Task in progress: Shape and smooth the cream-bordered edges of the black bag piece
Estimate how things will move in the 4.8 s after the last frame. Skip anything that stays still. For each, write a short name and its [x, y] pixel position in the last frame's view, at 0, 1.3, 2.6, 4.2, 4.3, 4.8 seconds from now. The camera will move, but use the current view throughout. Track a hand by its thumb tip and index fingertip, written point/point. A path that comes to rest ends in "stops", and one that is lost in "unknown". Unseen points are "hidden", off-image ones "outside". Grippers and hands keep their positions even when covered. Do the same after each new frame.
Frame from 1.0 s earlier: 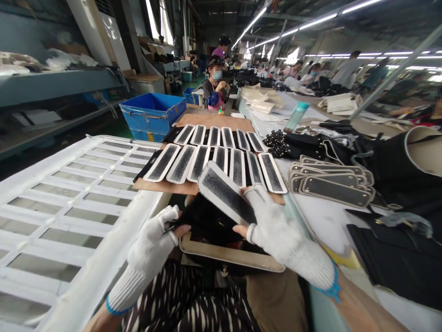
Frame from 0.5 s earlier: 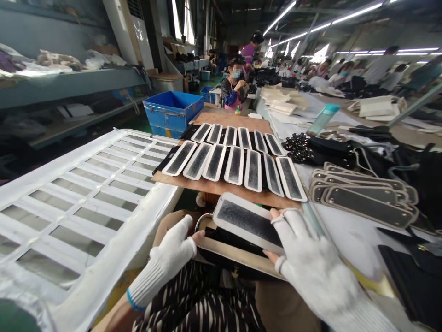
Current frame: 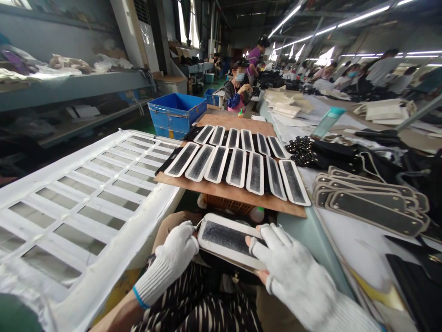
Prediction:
cream-bordered black base panel: [238, 243] [243, 244] [249, 244] [253, 251] stops
left hand: [190, 241]/[195, 235] [194, 237]/[197, 232] [198, 237]/[197, 230] [199, 236]/[193, 234] [200, 234]/[194, 236] [205, 234]/[199, 240]
right hand: [267, 265]/[248, 241] [247, 257]/[229, 246] [216, 246]/[212, 241] [216, 246]/[207, 239] [215, 246]/[206, 239] [213, 245]/[206, 235]

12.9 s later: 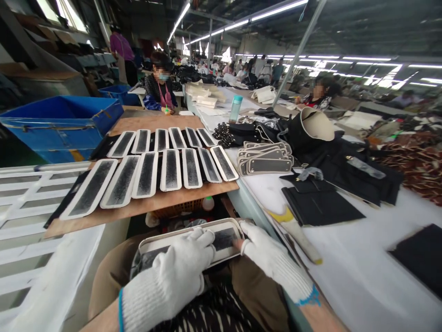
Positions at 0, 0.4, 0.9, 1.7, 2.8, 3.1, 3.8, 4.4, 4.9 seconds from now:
left hand: [195, 268]/[210, 261] [210, 259]/[230, 252] [209, 255]/[234, 244] [212, 256]/[237, 246] [213, 255]/[235, 242] [217, 254]/[235, 246] [212, 252]/[237, 248] [209, 256]/[235, 248] [224, 223]/[228, 225]
right hand: [239, 240]/[237, 223] [246, 246]/[239, 224] [238, 228]/[234, 218] [239, 237]/[241, 224] unknown

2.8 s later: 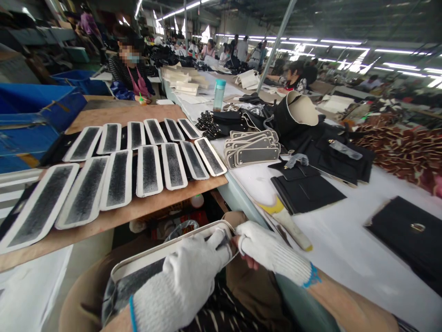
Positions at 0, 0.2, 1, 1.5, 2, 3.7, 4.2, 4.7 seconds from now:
black bag body with clasp: [181, 289] [181, 288] [183, 285] [181, 289] [189, 288] [186, 295] [183, 297] [182, 298]
left hand: [203, 264]/[227, 244] [208, 263]/[228, 249] [203, 260]/[229, 250] [199, 266]/[227, 250] [213, 229]/[218, 229] [225, 227]/[228, 219] unknown

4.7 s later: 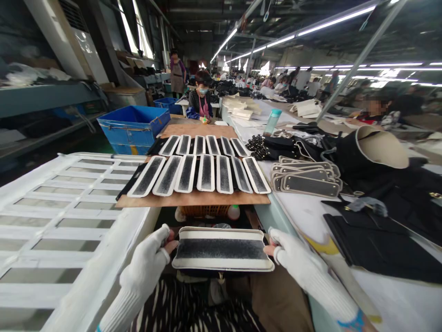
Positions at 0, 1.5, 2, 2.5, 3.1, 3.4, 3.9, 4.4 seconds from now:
cream-bordered black base panel: [222, 249] [208, 250] [213, 248] [226, 250] [227, 249] [228, 249] [224, 250] [222, 249]
black bag body with clasp: [222, 277] [210, 274] [215, 276] [225, 278] [226, 276] [227, 276] [225, 276] [221, 274]
left hand: [178, 237]/[177, 238] [191, 243]/[194, 240] [206, 247]/[205, 231] [205, 238]/[205, 239] unknown
right hand: [268, 249]/[277, 251] [203, 232]/[205, 239] [207, 238]/[205, 239] [235, 233]/[237, 244] [257, 234]/[250, 236] [251, 238]/[253, 237] [253, 234]/[249, 233] [226, 236]/[233, 238]

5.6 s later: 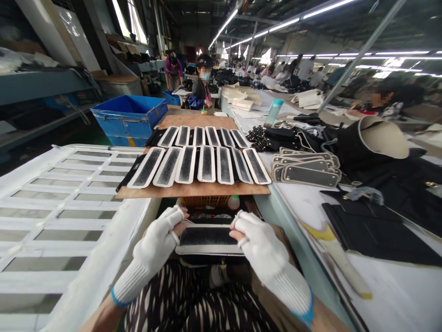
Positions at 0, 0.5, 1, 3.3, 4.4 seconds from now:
cream-bordered black base panel: [211, 237] [223, 236] stops
black bag body with clasp: [212, 261] [215, 261] [215, 260] [224, 256] [227, 256]
left hand: [187, 224]/[190, 219] [175, 260]/[191, 253] [180, 253]/[190, 256] [205, 270]/[213, 257] [216, 264]/[229, 255]
right hand: [232, 231]/[232, 237] [241, 259]/[226, 257] [229, 266]/[224, 253] [234, 285]/[223, 269] [252, 266]/[243, 255]

